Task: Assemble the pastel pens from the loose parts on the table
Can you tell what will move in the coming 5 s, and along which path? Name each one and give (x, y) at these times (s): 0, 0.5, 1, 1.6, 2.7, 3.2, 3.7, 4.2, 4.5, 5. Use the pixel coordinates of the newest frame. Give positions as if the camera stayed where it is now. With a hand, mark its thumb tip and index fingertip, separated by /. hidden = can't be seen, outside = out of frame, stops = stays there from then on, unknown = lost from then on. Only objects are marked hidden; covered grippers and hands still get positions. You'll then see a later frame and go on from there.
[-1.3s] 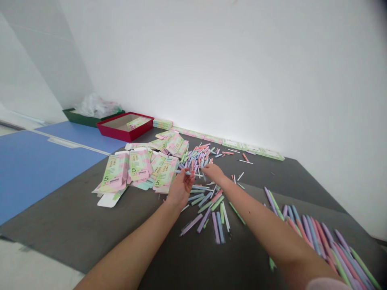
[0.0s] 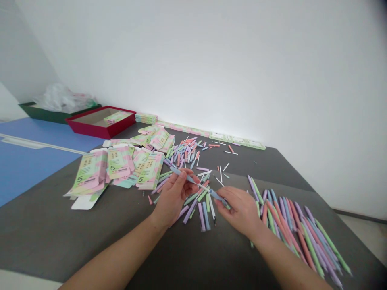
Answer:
blue pen front barrel with refill: (218, 197) (209, 191) (209, 197) (216, 199) (215, 208) (225, 225) (230, 233) hidden hidden hidden
blue pen rear barrel: (180, 173) (190, 181) (196, 186) (197, 188) (204, 194) (207, 200) (216, 209) hidden hidden hidden
left hand: (187, 173)/(192, 174) (198, 183)/(203, 183) (204, 186)/(210, 190) (205, 187)/(210, 189) (211, 197)/(216, 200) (214, 202)/(220, 206) (222, 213)/(226, 216) (218, 208)/(223, 216) (217, 206)/(222, 217) (187, 184)/(190, 177)
right hand: (219, 200)/(215, 198) (212, 196)/(206, 196) (210, 199)/(205, 205) (213, 202)/(211, 200) (216, 208)/(213, 218) (218, 212)/(216, 221) (229, 221)/(224, 232) (291, 221)/(293, 228) (293, 223)/(292, 227) (232, 191)/(231, 187)

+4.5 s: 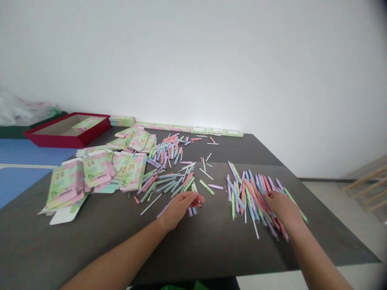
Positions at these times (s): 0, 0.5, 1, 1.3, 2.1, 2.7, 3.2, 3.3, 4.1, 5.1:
blue pen front barrel with refill: hidden hidden hidden hidden hidden (195, 171) (193, 183) (200, 188) (217, 187) (230, 179)
left hand: (198, 192)/(204, 201) (170, 179)/(173, 172) (171, 186)/(174, 179) (156, 175)/(159, 171) (173, 181)/(176, 177) (175, 179)/(177, 175) (188, 191)/(190, 182) (185, 189)/(188, 183) (167, 169)/(168, 169) (166, 161)/(164, 163)
right hand: (264, 194)/(265, 198) (213, 177)/(212, 175) (188, 175)/(186, 173) (181, 178)/(183, 177) (178, 173)/(177, 172) (187, 173)/(185, 166) (187, 186)/(184, 185) (191, 189)/(188, 188) (211, 191)/(209, 190) (226, 181)/(223, 179)

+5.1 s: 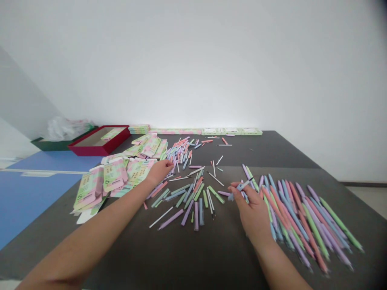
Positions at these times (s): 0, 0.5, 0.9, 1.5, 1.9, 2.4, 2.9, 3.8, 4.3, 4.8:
blue pen front barrel with refill: (239, 188) (243, 185) (243, 186) (240, 186) (237, 186) (222, 192) (222, 192) (221, 194) (221, 193) (224, 191)
left hand: (174, 166)/(173, 168) (201, 178)/(202, 177) (192, 176)/(194, 175) (200, 175)/(200, 176) (205, 170)/(203, 173) (216, 169)/(217, 174) (219, 172)/(220, 176) (220, 180)/(219, 182) (217, 186)/(218, 184) (173, 160)/(173, 160)
right hand: (234, 191)/(231, 187) (236, 188)/(233, 185) (237, 189)/(234, 186) (236, 187)/(233, 184) (231, 189)/(228, 186) (219, 196)/(216, 198) (218, 195)/(218, 202) (217, 197)/(214, 198) (218, 197)/(213, 196) (220, 195)/(217, 193)

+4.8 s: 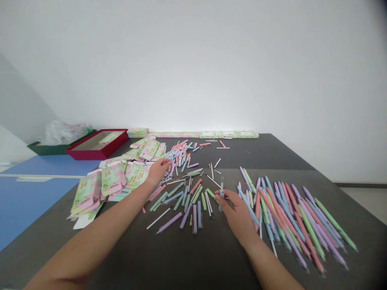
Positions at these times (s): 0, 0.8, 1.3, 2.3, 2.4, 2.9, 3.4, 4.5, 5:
blue pen front barrel with refill: (222, 193) (217, 196) (217, 198) (216, 197) (217, 198) (217, 199) (222, 213) (217, 199) (218, 198)
blue pen rear barrel: hidden (195, 166) (196, 170) (199, 176) (203, 182) (205, 185) (207, 187) (199, 183) (199, 183)
left hand: (171, 162)/(171, 163) (197, 169)/(199, 168) (201, 175)/(202, 173) (207, 183)/(207, 181) (210, 188)/(210, 185) (212, 192)/(214, 192) (214, 195)/(215, 198) (207, 187)/(208, 187) (208, 188)/(209, 188)
right hand: (218, 197)/(215, 195) (213, 199)/(211, 201) (211, 199)/(210, 202) (212, 199)/(212, 203) (213, 198)/(211, 200) (214, 198)/(210, 201) (214, 198)/(210, 204) (216, 203)/(215, 182) (213, 201)/(213, 207)

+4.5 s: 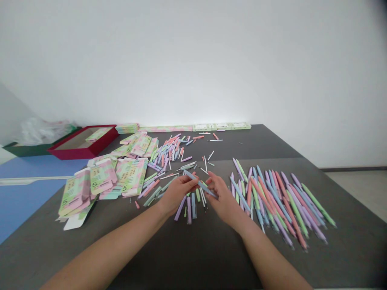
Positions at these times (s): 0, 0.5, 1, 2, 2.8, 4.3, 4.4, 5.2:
blue pen front barrel with refill: (209, 191) (210, 190) (206, 189) (204, 193) (207, 194) (213, 200) (214, 199) (208, 195)
blue pen rear barrel: (191, 176) (190, 176) (188, 175) (190, 180) (191, 182) (188, 183) (188, 183) (187, 191)
left hand: (199, 180)/(201, 180) (200, 180)/(201, 180) (199, 179)/(199, 181) (201, 185)/(204, 188) (202, 186)/(205, 191) (196, 183)/(199, 187) (195, 182)/(198, 185) (196, 191)/(199, 191)
right hand: (209, 195)/(207, 174) (205, 193)/(206, 198) (209, 187)/(205, 198) (207, 191)/(206, 203) (203, 196)/(203, 197) (215, 183)/(203, 190) (215, 185)/(204, 190) (214, 185)/(212, 188)

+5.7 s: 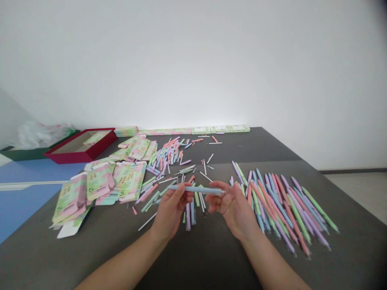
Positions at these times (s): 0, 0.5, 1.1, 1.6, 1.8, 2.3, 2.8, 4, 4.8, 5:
blue pen rear barrel: (183, 188) (186, 190) (179, 198) (179, 199) (181, 197) (180, 191) (188, 189) hidden hidden hidden
left hand: (185, 187)/(190, 186) (187, 189)/(194, 188) (183, 199)/(188, 194) (184, 201)/(189, 195) (184, 196)/(191, 193) (182, 190)/(188, 187) (190, 190)/(196, 187) (174, 191)/(179, 187) (188, 203)/(193, 199) (181, 197)/(186, 194)
right hand: (235, 182)/(212, 186) (227, 189)/(213, 187) (219, 201)/(219, 191) (228, 197)/(221, 188) (229, 193)/(217, 192) (228, 192)/(217, 183) (219, 195)/(217, 190) (229, 196)/(230, 198) (212, 191)/(212, 194) (216, 190)/(217, 194)

